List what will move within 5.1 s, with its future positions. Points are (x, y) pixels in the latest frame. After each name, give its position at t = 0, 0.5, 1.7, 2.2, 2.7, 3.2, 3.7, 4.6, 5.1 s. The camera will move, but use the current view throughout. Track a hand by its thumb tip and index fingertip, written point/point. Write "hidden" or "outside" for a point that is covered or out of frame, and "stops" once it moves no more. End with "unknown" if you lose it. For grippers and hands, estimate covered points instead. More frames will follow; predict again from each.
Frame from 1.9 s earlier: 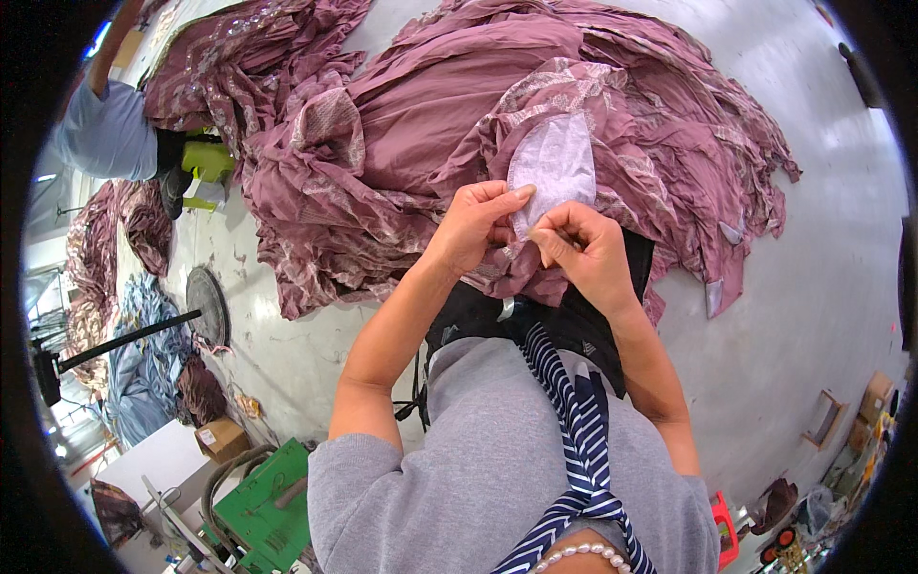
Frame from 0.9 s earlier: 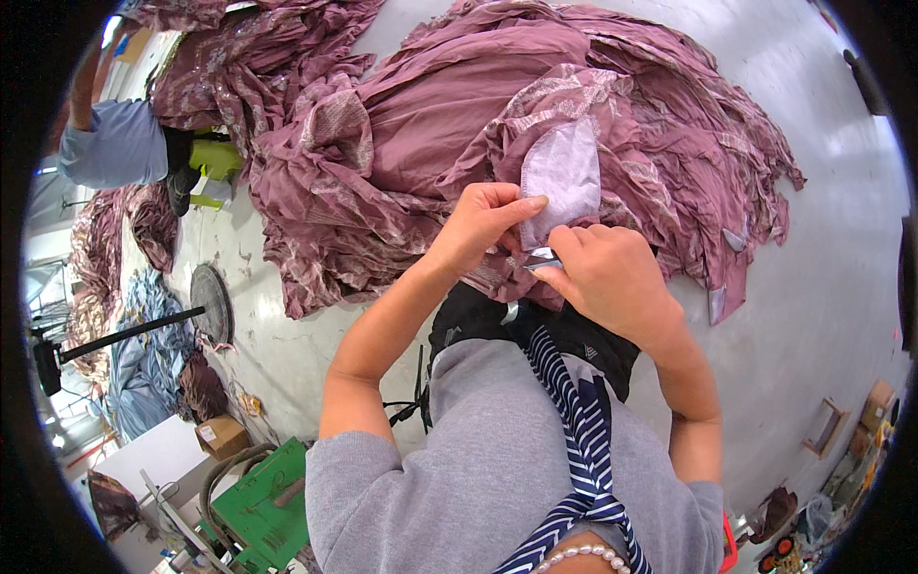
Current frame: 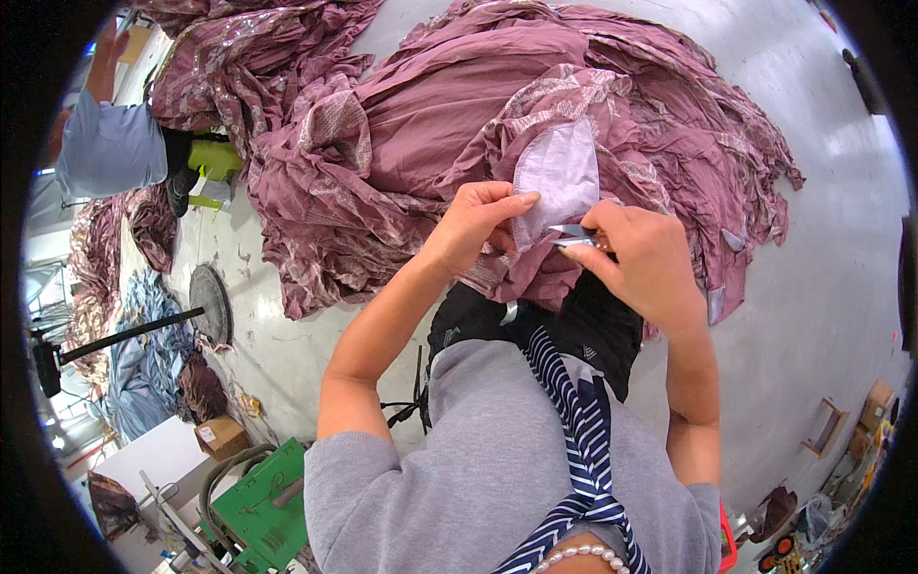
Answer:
mauve patterned garment: (528, 169) (528, 169) (497, 176) (534, 176) (563, 148) (585, 159) (552, 183) (568, 174) (565, 176)
thread snips: (581, 237) (565, 248) (650, 225) (670, 240) (689, 257) (707, 274) (660, 284) (638, 309) (655, 296)
left hand: (530, 199)/(537, 210) (525, 198)/(532, 206) (317, 195)/(307, 186) (612, 284)/(636, 268) (604, 263)/(616, 251) (631, 232)/(647, 213) (621, 255)/(633, 234) (625, 266)/(647, 246) (629, 245)/(631, 236)
right hand: (567, 257)/(593, 236) (552, 260)/(571, 238) (646, 230)/(652, 220) (495, 281)/(490, 263) (661, 264)/(653, 267) (688, 258)/(682, 263) (640, 275)/(648, 263) (635, 299)/(646, 280) (644, 288)/(661, 267)

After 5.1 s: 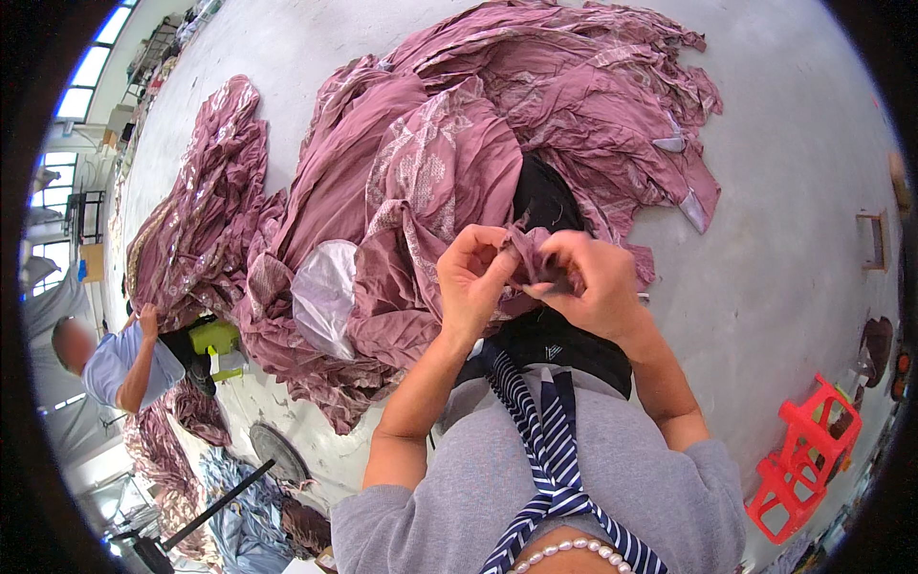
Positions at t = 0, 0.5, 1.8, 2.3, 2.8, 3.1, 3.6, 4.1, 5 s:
mauve patterned garment: (413, 237) (411, 233) (418, 237) (420, 230) (420, 230) (419, 231) (418, 232) (417, 231) (438, 230)
thread snips: (561, 280) hidden hidden (598, 230) (584, 237) (586, 234) (580, 241) (574, 239) (610, 256)
left hand: (511, 250)/(507, 242) (515, 258)/(512, 248) (512, 257)/(530, 245) (530, 250)/(544, 246) (536, 254)/(548, 256) (532, 253)/(545, 250) (531, 252)/(545, 252) (530, 253)/(542, 252) (450, 203)/(465, 191)
right hand: (548, 278)/(547, 252) (547, 248)/(554, 235) (573, 223)/(578, 229) (585, 241)/(594, 223) (577, 246)/(586, 227) (583, 244)/(592, 228) (577, 255)/(585, 228) (572, 250)/(583, 222) (593, 258)/(588, 277)

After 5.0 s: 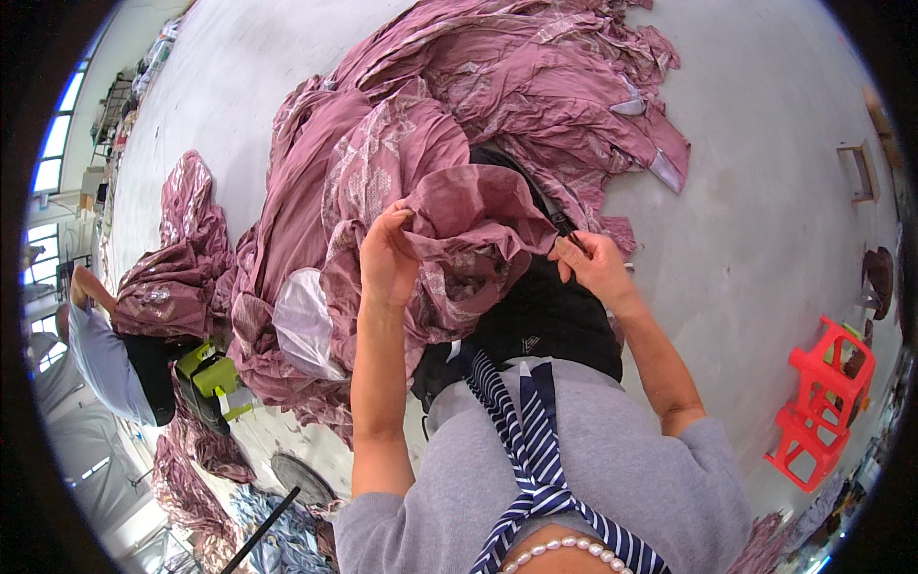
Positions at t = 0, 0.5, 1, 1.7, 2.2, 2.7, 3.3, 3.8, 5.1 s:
mauve patterned garment: (390, 244) (386, 247) (386, 245) (381, 213) (375, 152) (360, 153) (346, 169) (362, 159) (365, 158)
thread snips: (572, 237) (585, 227) (575, 219) (637, 201) hidden hidden hidden hidden hidden
left hand: (397, 215)/(409, 200) (383, 228)/(390, 214) (379, 232)/(384, 221) (400, 289)/(356, 258) (338, 230)/(332, 191) (346, 229)/(338, 203) (348, 225)/(340, 202) (337, 235)/(331, 212) (336, 228)/(331, 209)
right hand: (554, 242)/(555, 261) (559, 221)/(558, 247) (548, 214)/(550, 235) (622, 195)/(616, 202) (599, 163)/(603, 159) (588, 145)/(593, 141) (594, 167)/(597, 168) (551, 84)/(541, 70) (577, 123)/(577, 123)

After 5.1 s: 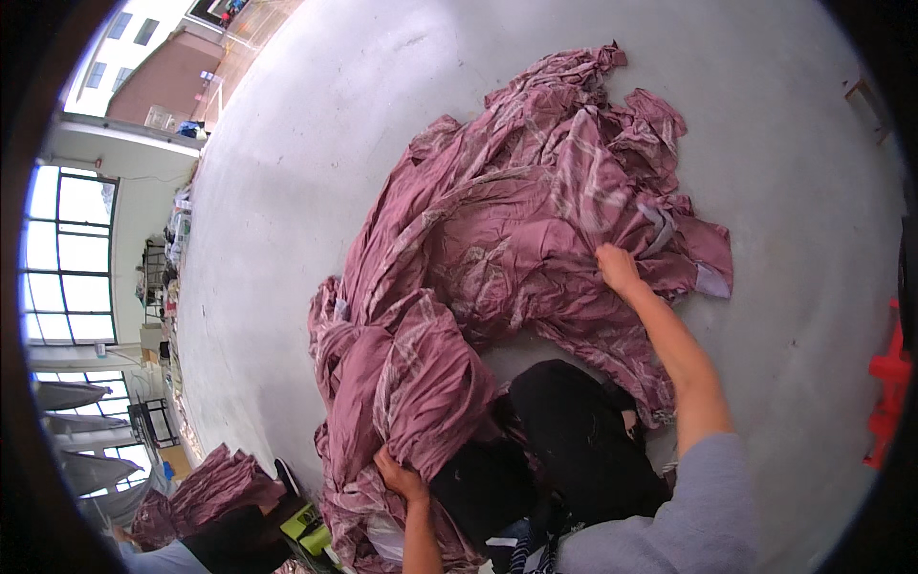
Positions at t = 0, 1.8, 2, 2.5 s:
mauve patterned garment: (402, 395) outside stops
mauve patterned garment: (574, 237) (497, 462) (492, 470) (487, 517)
thread snips: hidden (564, 445) (558, 426) (569, 472)
left hand: (398, 458)/(388, 444) (517, 511)/(485, 496) (520, 490)/(501, 478) (447, 517)/(455, 513)
right hand: (602, 263)/(602, 262) (543, 459)/(553, 447) (539, 436)/(547, 427) (535, 477)/(535, 468)

